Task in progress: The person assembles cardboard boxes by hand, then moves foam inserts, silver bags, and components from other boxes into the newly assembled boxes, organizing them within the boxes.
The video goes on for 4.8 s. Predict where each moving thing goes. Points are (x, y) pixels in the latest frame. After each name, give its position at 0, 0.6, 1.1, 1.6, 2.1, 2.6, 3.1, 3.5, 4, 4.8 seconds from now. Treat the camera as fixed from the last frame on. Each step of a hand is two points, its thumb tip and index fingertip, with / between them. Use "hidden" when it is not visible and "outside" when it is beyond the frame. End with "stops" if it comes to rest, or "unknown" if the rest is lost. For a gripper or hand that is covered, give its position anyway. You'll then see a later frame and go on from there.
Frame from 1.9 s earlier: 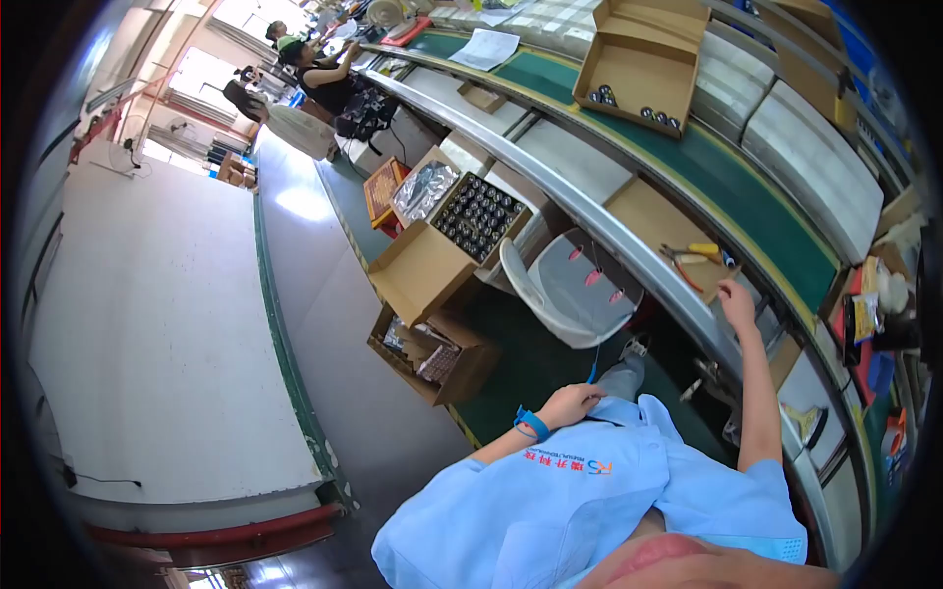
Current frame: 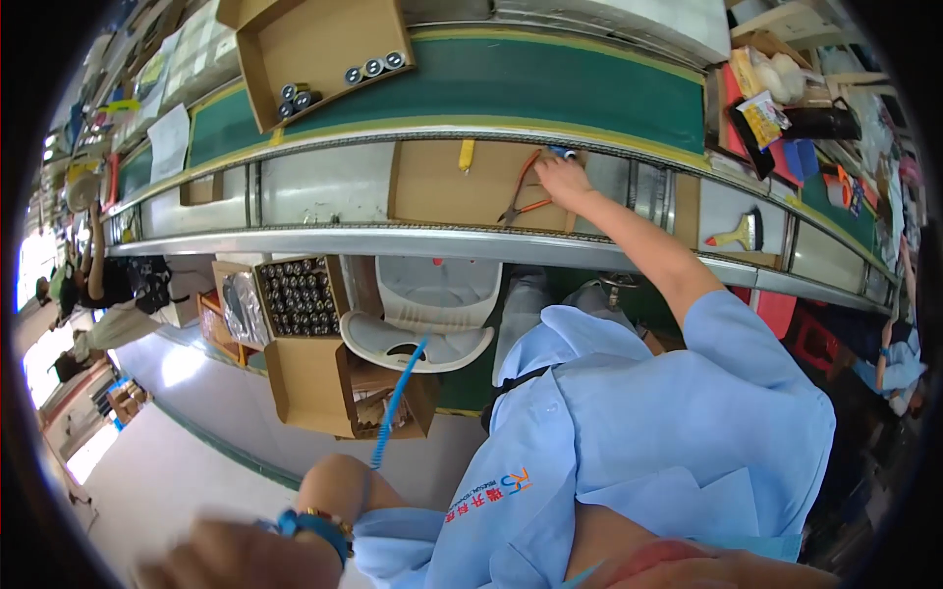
small utility knife with tan handle: hidden (712, 356) (660, 446) (701, 406) (712, 391) (661, 381) (641, 393) (647, 395) (646, 395) (612, 391)
right hand: (555, 184)/(546, 175) (703, 360)/(707, 355) (659, 448)/(655, 447) (701, 407)/(699, 407) (711, 391)/(708, 390) (661, 381)/(657, 381) (644, 392)/(637, 393) (655, 384)/(645, 395) (653, 383)/(642, 395) (612, 392)/(610, 389)

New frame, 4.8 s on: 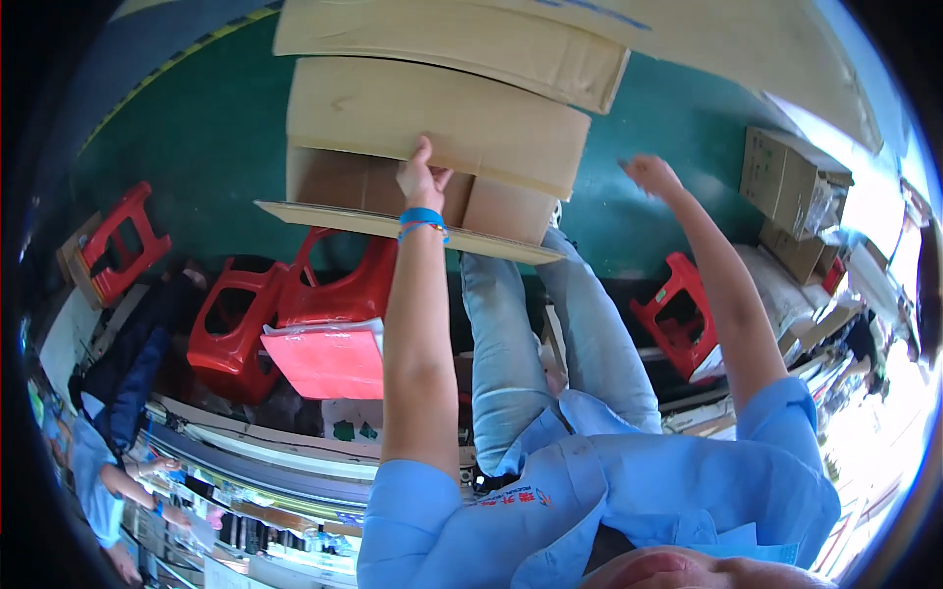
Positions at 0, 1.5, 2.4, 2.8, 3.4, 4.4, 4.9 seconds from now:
large taped cardboard carton: (430, 155) (423, 146) (483, 189) (546, 188) (569, 190) (621, 124) (639, 114)
left hand: (425, 133)/(425, 139) (383, 118)/(381, 124) (453, 168)/(423, 165) (536, 125)/(516, 115) (532, 89)/(531, 86) (593, 12)/(590, 15) (672, 98)/(650, 79)
right hand: (628, 169)/(631, 175) (513, 180)/(500, 123) (602, 227)/(595, 214) (653, 189)/(648, 185) (675, 150)/(658, 140) (696, 160)/(688, 154) (699, 176)/(691, 175)

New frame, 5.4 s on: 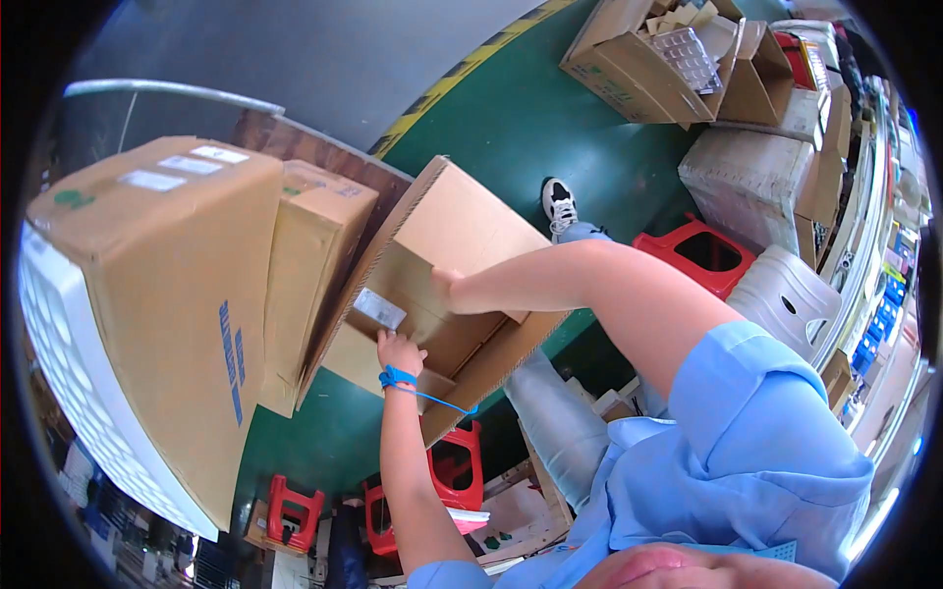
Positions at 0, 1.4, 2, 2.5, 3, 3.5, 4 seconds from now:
small utility knife with tan handle: hidden hidden (593, 113) hidden hidden hidden (656, 219)
large taped cardboard carton: (435, 294) (448, 290) (490, 166) (534, 75) (492, 131) (525, 144) (544, 122)
small cardboard box with white label: (405, 309) (413, 331) (455, 210) hidden hidden hidden hidden
small cardboard box with white label: hidden (469, 246) (555, 77) hidden hidden hidden hidden
left hand: (424, 351)/(408, 347) (415, 430)/(412, 434) (584, 248)/(561, 245) outside unknown
right hand: (453, 294)/(448, 290) (519, 379)/(519, 376) (597, 116)/(587, 113) (622, 173)/(614, 165) (611, 189)/(600, 207) (632, 187)/(615, 201) (653, 171)/(634, 192)

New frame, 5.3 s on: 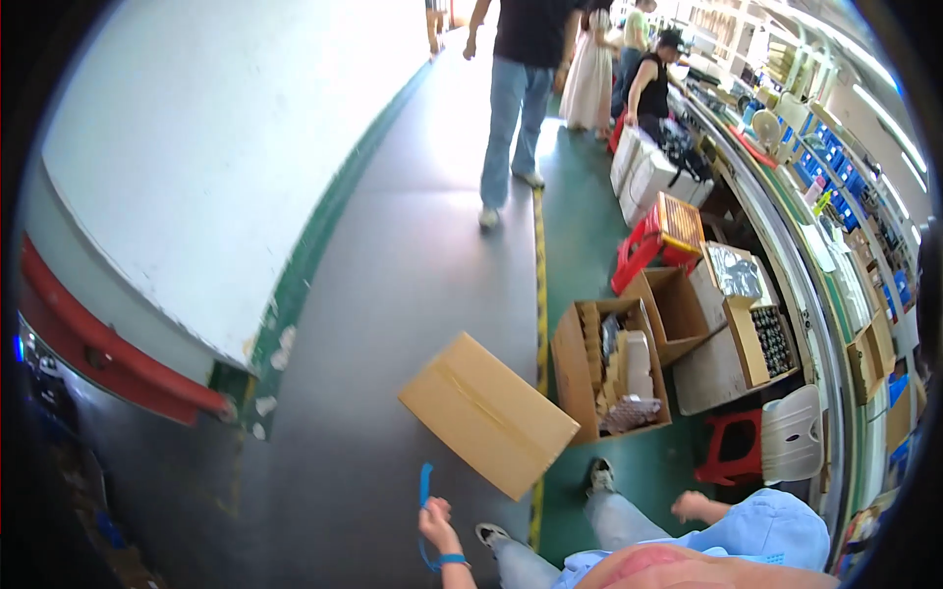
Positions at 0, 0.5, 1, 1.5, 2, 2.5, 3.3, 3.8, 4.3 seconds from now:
small utility knife with tan handle: hidden hidden hidden hidden (539, 494) (522, 504) (493, 522) (483, 502) hidden
large taped cardboard carton: (489, 414) (489, 414) (489, 414) (489, 414) (489, 414) (484, 420) (483, 418) (468, 378) (426, 313)
left hand: (430, 502)/(440, 502) (401, 558)/(408, 561) (346, 438)/(349, 440) (330, 383)/(333, 385) (396, 372)/(390, 369) (468, 341)/(462, 346) (448, 338)/(451, 341) (359, 238)/(368, 248) (299, 121)/(316, 120)
right hand: (674, 517)/(679, 519) (621, 506)/(621, 504) (551, 471)/(550, 473) (494, 550)/(498, 554) (540, 496)/(542, 499) (546, 492)/(533, 499) (513, 516)/(511, 510) (512, 495)/(501, 485) (483, 453)/(472, 442)

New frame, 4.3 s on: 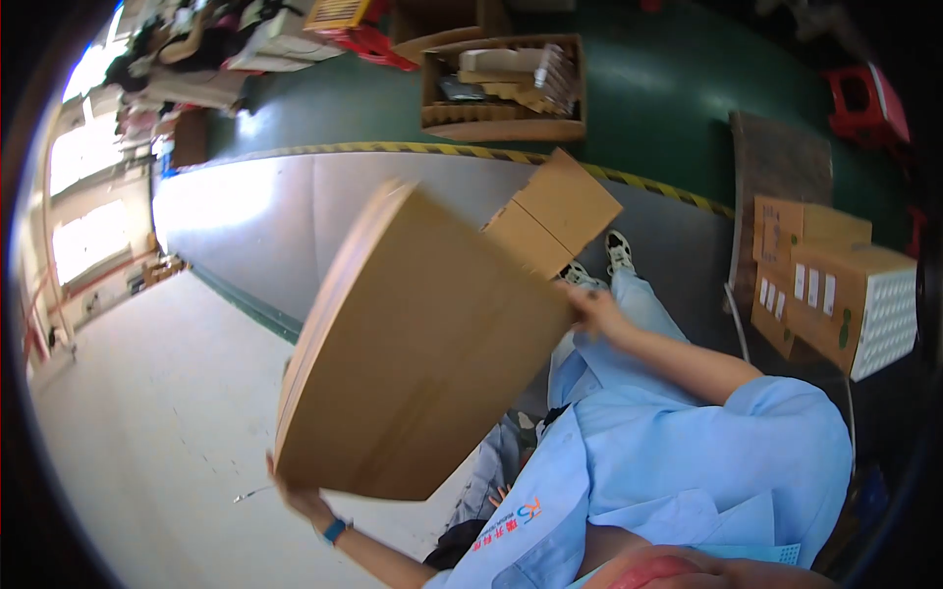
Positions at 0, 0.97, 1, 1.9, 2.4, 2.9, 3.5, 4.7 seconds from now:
small utility knife with tan handle: hidden hidden hidden (487, 54) (644, 61) outside (574, 79) (666, 161)
large taped cardboard carton: (420, 350) (498, 60) (493, 56) (485, 72) (506, 81) (498, 72) (664, 146) (761, 148)
left hand: (272, 473)/(266, 452) (392, 51)/(393, 50) (392, 51)/(394, 49) (393, 67)/(397, 68) (407, 82)/(402, 83) (399, 103)/(391, 105) (696, 163)/(651, 150) (728, 76)/(727, 99)
right hand: (573, 292)/(561, 293) (596, 6)/outside (567, 3)/outside (500, 52)/(504, 47) (653, 58)/(651, 54) outside (578, 86)/(579, 85) (680, 162)/(661, 157)

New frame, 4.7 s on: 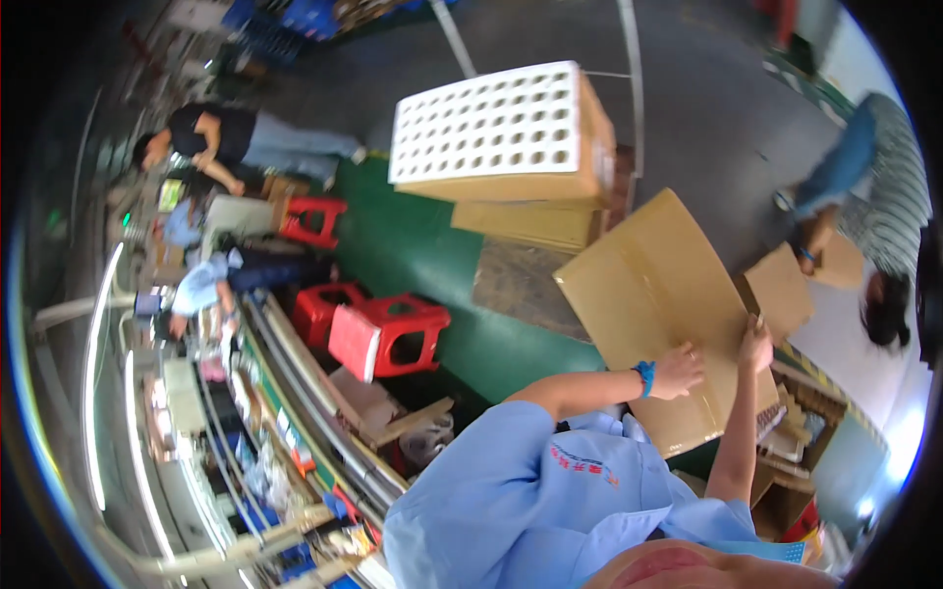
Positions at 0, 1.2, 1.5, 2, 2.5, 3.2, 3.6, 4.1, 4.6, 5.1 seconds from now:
small utility knife with tan handle: (760, 320) (619, 337) (570, 341) (445, 340) (300, 323) (278, 227) (271, 185) (256, 151) (340, 76) (316, 30)
large taped cardboard carton: (663, 317) (614, 383) (559, 412) (440, 410) (293, 366) (286, 248) (278, 206) (288, 172) (271, 132) (269, 75)
left hand: (685, 391)/(700, 369) (656, 433)/(650, 416) (628, 478)/(618, 459) (469, 464)/(460, 458) (327, 405)/(321, 411) (315, 301)/(317, 297) (291, 259)/(293, 255) (286, 205)/(287, 201) (268, 141)/(272, 141) (237, 102)/(241, 99)
right hand: (753, 317)/(757, 323) (656, 327)/(662, 319) (577, 352)/(594, 341) (439, 343)/(455, 333) (296, 319)/(304, 317) (278, 228)/(279, 227) (271, 184)/(273, 184) (257, 148)/(257, 146) (337, 81)/(339, 82) (315, 32)/(316, 33)

